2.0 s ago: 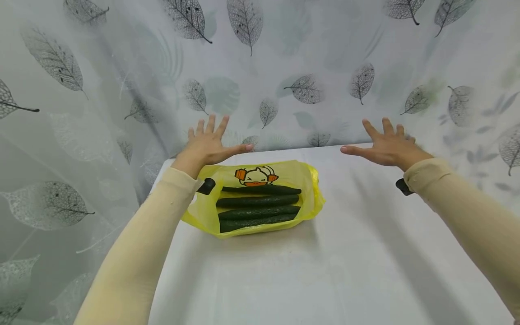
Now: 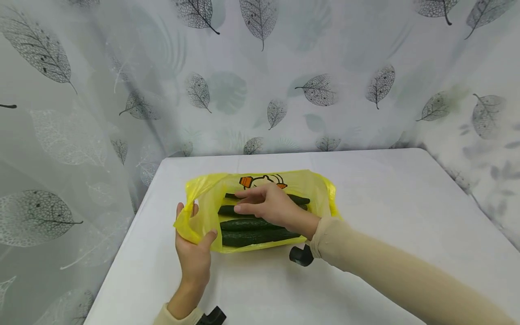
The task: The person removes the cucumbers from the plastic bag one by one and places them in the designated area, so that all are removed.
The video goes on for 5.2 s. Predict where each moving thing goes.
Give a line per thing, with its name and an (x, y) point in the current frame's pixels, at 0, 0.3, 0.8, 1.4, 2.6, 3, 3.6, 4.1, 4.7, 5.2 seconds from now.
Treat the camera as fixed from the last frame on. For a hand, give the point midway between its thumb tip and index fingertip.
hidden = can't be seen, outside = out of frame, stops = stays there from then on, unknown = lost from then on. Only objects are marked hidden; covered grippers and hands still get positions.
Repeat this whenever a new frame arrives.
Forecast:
long green cucumber: (260, 237) (260, 237) (260, 237) (261, 239) (261, 236) (265, 226) (267, 215) (264, 216) (275, 176) (306, 150)
left hand: (200, 217) (202, 220) (204, 222) (207, 226) (207, 225) (204, 223) (200, 221) (200, 221) (204, 223) (206, 226)
right hand: (237, 203) (242, 216) (249, 231) (251, 237) (258, 236) (264, 226) (270, 219) (270, 219) (279, 192) (304, 156)

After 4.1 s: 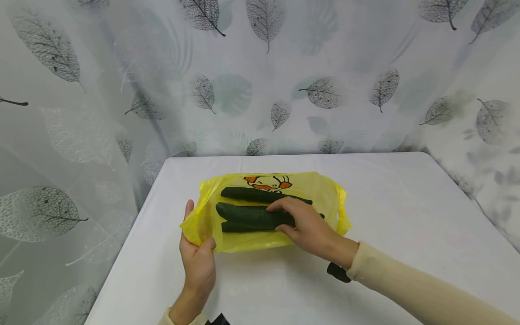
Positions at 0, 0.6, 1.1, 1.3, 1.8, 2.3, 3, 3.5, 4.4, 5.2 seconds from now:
long green cucumber: (268, 217) (281, 176) (313, 152) (332, 131) (408, 88) (416, 95) (383, 181) (390, 196) (388, 200) (389, 200)
left hand: (204, 220) (208, 223) (210, 226) (209, 226) (207, 227) (208, 227) (215, 227) (216, 225) stops
right hand: (274, 220) (284, 192) (309, 157) (325, 143) (382, 109) (396, 119) (383, 183) (388, 197) (386, 201) (370, 180)

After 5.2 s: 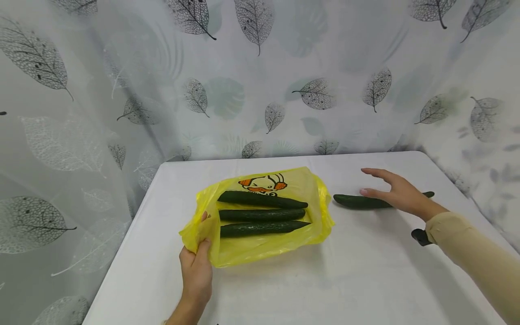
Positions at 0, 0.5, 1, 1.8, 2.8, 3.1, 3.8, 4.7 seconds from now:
right hand: (364, 181) (320, 170) (269, 174) (244, 183) (252, 217) (253, 223) (254, 233) (261, 228)

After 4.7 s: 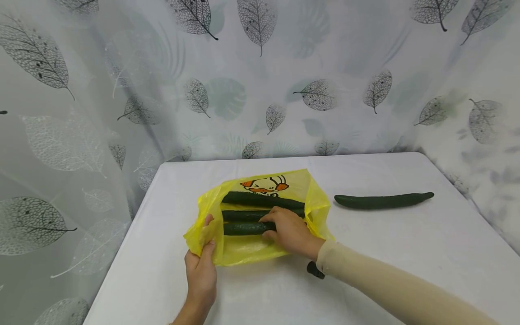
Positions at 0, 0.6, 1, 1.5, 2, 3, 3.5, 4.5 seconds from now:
long green cucumber: (265, 228) (266, 213) (273, 215) (290, 199) (350, 150) (398, 115) (387, 170) (393, 212)
right hand: (263, 229) (272, 214) (278, 214) (288, 204) (312, 169) (380, 132) (383, 175) (391, 213)

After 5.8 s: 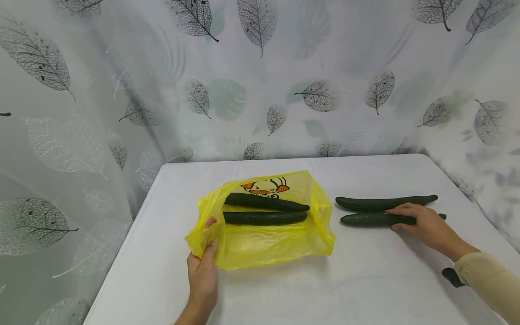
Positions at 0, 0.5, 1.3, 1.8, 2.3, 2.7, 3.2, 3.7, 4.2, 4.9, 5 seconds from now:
right hand: (392, 221) (383, 212) (302, 188) (253, 158) (240, 177) (240, 196) (245, 203) (254, 214) (256, 219) stops

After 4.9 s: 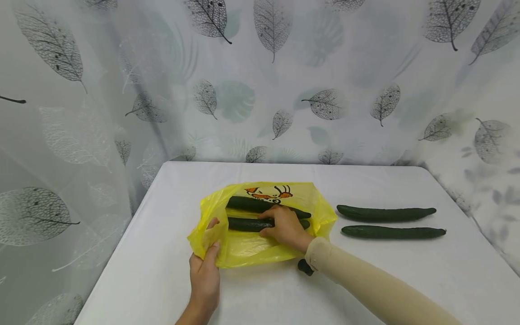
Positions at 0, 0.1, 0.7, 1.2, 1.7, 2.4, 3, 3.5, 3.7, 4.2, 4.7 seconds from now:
long green cucumber: (267, 226) (267, 225) (269, 219) (270, 219) (268, 225) (276, 215) (307, 168) (346, 137) (355, 134) (354, 151) (371, 185)
right hand: (260, 225) (261, 224) (268, 220) (270, 222) (275, 228) (285, 221) (307, 186) (338, 158) (346, 157) (362, 165) (376, 187)

